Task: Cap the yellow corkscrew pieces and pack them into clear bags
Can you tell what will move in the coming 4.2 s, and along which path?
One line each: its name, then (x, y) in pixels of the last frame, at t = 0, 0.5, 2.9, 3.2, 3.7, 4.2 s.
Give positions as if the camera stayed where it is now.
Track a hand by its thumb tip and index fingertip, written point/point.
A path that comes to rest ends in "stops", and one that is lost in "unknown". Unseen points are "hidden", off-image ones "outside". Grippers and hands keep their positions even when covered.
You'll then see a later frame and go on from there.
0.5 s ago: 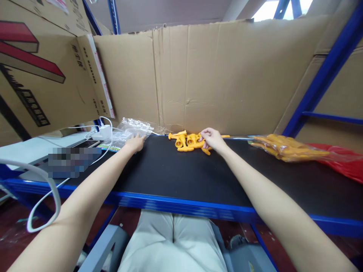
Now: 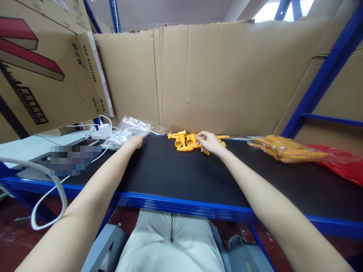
clear bag of yellow pieces: (286, 147) (286, 147) (289, 129) (243, 114) (193, 135) (196, 134)
left hand: (140, 142)/(147, 136) (150, 138)/(148, 133) (181, 148)/(183, 139) (184, 141)/(183, 132) (184, 136)/(180, 126) (188, 133)/(181, 132)
right hand: (198, 138)/(197, 140) (200, 142)/(202, 145) (281, 125)/(278, 125) (236, 111)/(236, 112) (202, 135)/(195, 128) (199, 136)/(200, 129)

